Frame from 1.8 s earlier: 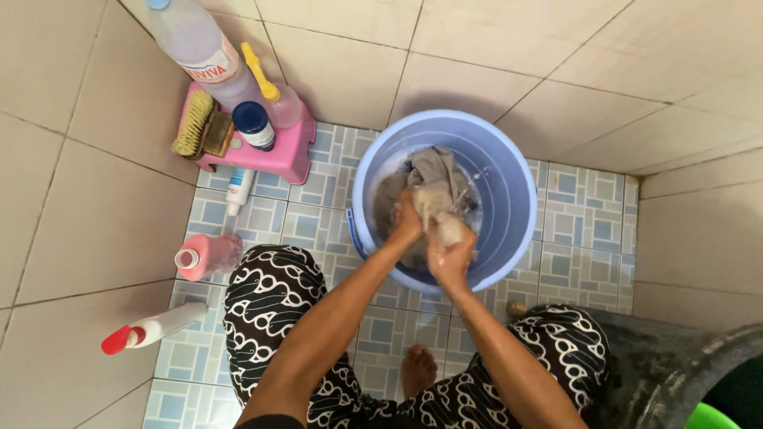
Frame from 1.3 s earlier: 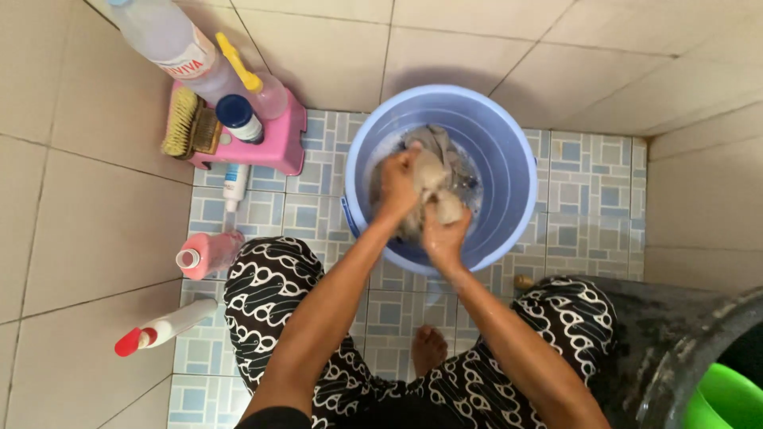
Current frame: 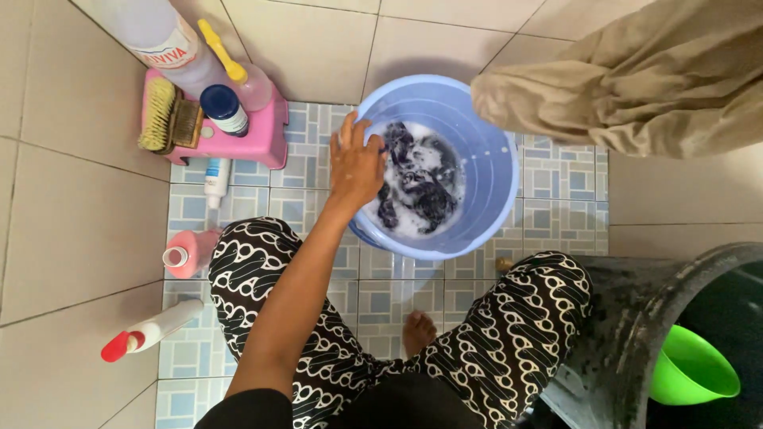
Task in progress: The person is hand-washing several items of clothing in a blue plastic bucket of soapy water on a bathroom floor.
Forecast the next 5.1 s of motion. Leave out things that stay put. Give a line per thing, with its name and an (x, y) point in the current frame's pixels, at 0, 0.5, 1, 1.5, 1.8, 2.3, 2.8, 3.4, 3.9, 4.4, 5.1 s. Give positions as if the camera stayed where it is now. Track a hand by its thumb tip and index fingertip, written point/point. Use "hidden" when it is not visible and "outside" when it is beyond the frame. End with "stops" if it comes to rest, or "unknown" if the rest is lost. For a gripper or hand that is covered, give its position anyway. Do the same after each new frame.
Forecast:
beige garment: hidden (580, 152) (528, 205) stops
dark purple garment: (422, 188) (422, 188) (420, 181) (433, 166) (510, 126) (459, 162) (479, 144) (491, 152) (596, 94) (555, 110) (469, 167)
left hand: (387, 156)/(382, 147) (371, 158)/(379, 146) (372, 159)/(379, 143) (398, 149)/(389, 140) (470, 190)/(447, 136) (400, 161)/(385, 158) (441, 177)/(425, 173) (433, 182)/(420, 176) outside outside (472, 179)/(457, 131)

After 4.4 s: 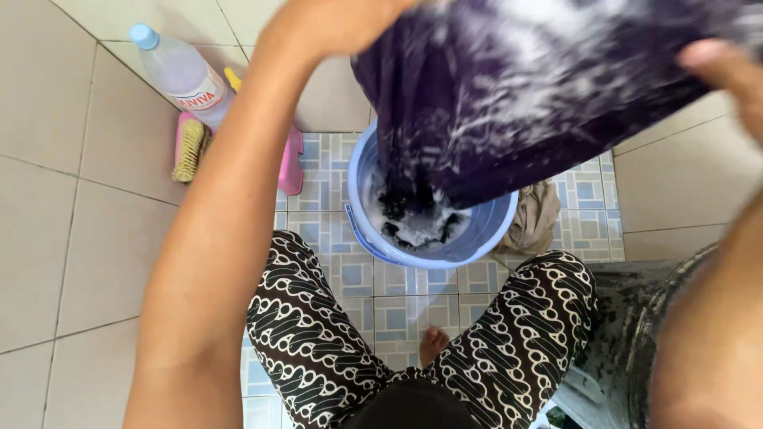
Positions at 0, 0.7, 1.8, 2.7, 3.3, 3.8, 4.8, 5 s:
dark purple garment: (519, 95) (460, 160) (415, 186) (417, 175) (430, 180) (447, 133) (421, 174) (419, 191)
blue plastic bucket: (432, 191) (432, 191) (432, 191) (426, 161) (419, 160) (427, 174) stops
left hand: (435, 6)/(426, 0) (471, 178)/(455, 136) (431, 174)/(436, 178) (386, 171)/(394, 165) (380, 171)/(384, 165) (409, 178)/(395, 152) (440, 166)/(442, 181) (418, 160)/(422, 183)
right hand: (668, 60)/(662, 38) (488, 103)/(497, 101) (442, 153)/(440, 178) (401, 231)/(395, 217) (397, 222)/(393, 211) (462, 104)/(456, 101) (456, 152)/(457, 181) (434, 160)/(432, 185)

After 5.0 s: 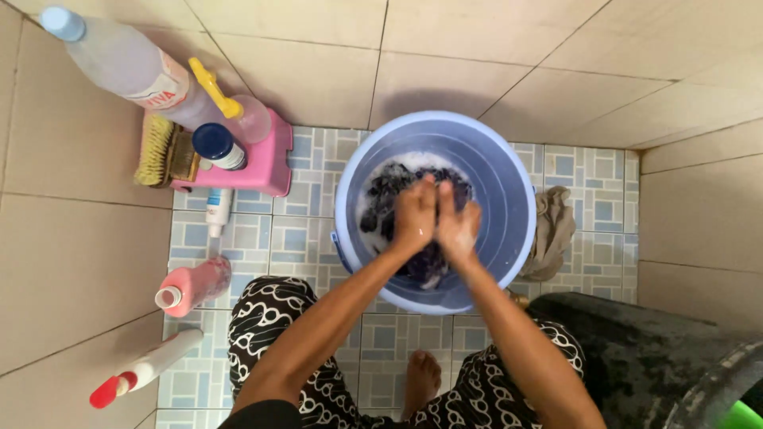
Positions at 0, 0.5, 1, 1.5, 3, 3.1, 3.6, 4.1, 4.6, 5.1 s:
dark purple garment: (423, 232) (449, 229) (484, 194) (438, 214) (436, 222) (420, 208) (446, 221) (446, 215) (420, 213) (428, 210)
left hand: (424, 184)/(427, 208) (437, 193)/(425, 214) (455, 225)/(445, 204) (454, 191)/(446, 206) (441, 191)/(437, 204) (441, 205)/(437, 216) (434, 181)/(441, 194) (421, 211)/(388, 204) (430, 209)/(427, 205) (435, 197)/(433, 195)
right hand: (443, 186)/(439, 212) (465, 184)/(477, 178) (500, 183)/(514, 158) (454, 185)/(450, 200) (455, 224)/(446, 247) (456, 207)/(454, 217) (484, 193)/(474, 206) (508, 189)/(490, 193) (448, 217)/(447, 236) (452, 236)/(440, 257)

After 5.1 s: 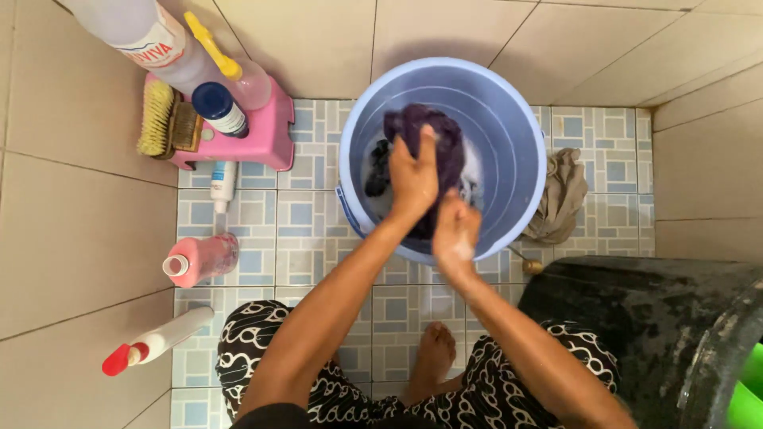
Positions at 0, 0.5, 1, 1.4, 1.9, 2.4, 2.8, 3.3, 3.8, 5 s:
dark purple garment: (434, 155) (448, 158) (454, 166) (458, 168) (411, 199) (427, 190) (456, 192) (452, 172) (439, 185) (424, 185)
left hand: (440, 136)/(438, 139) (404, 112)/(395, 122) (485, 138)/(480, 109) (444, 122)/(453, 119) (463, 158)/(463, 165) (459, 170)/(466, 181) (491, 208)/(490, 168) (444, 161)/(415, 121) (436, 123)/(444, 127) (467, 183)/(471, 185)
right hand: (458, 182)/(448, 206) (521, 146)/(499, 134) (481, 184)/(490, 138) (537, 146)/(515, 175) (480, 143)/(474, 176) (475, 136)/(469, 166) (477, 176)/(486, 170) (490, 180)/(494, 165) (478, 177)/(476, 155) (490, 137)/(492, 170)

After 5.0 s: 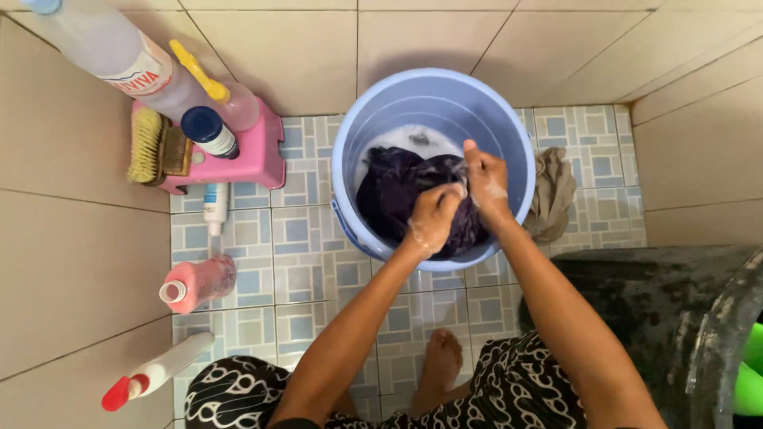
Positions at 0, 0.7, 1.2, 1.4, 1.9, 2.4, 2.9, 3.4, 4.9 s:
dark purple garment: (415, 197) (470, 168) (416, 198) (409, 201) (424, 193) (455, 185) (425, 197) (421, 199) (437, 169)
left hand: (456, 190)/(460, 192) (424, 154)/(417, 174) (465, 175)/(464, 193) (438, 159)/(444, 178) (460, 162)/(458, 187) (423, 191)/(426, 145) (498, 172)/(481, 187) (468, 159)/(467, 176) (469, 193)/(461, 185)
right hand: (474, 145)/(479, 176) (543, 142)/(563, 90) (473, 157)/(472, 181) (478, 152)/(473, 167) (493, 133)/(491, 136) (523, 159)/(513, 141) (498, 148)/(476, 172) (490, 136)/(486, 169) (478, 160)/(476, 190)

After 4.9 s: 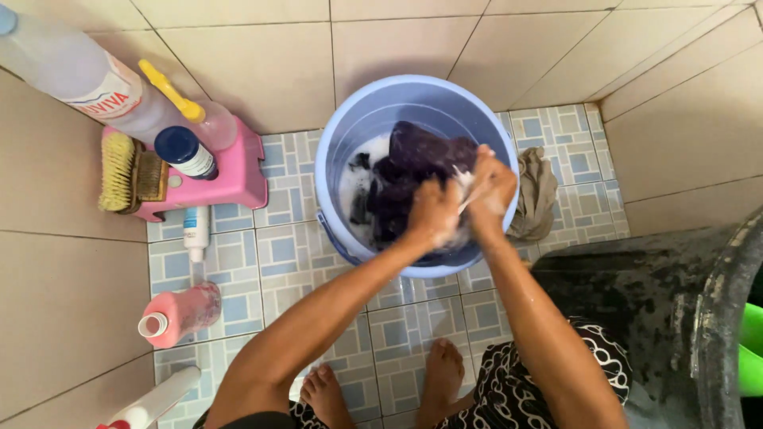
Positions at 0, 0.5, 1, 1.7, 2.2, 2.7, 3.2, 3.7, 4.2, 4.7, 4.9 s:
dark purple garment: (423, 173) (410, 164) (404, 173) (391, 176) (394, 169) (406, 165) (425, 77) (374, 123) (382, 139) stops
left hand: (456, 195)/(448, 187) (438, 146)/(437, 173) (374, 174)/(394, 171) (403, 176)/(394, 202) (414, 159)/(406, 190) (403, 141)/(400, 172) (414, 105)/(411, 87) (441, 144)/(424, 136) (449, 146)/(427, 142) (399, 130)/(405, 157) (433, 141)/(429, 151)
right hand: (463, 162)/(462, 191) (457, 162)/(460, 192) (441, 152)/(434, 159) (424, 124)/(422, 153) (426, 166)/(420, 178) (424, 164)/(419, 171) (457, 152)/(451, 144) (440, 137)/(426, 157) (437, 162)/(439, 161) (424, 162)/(418, 187) (438, 109)/(425, 137)

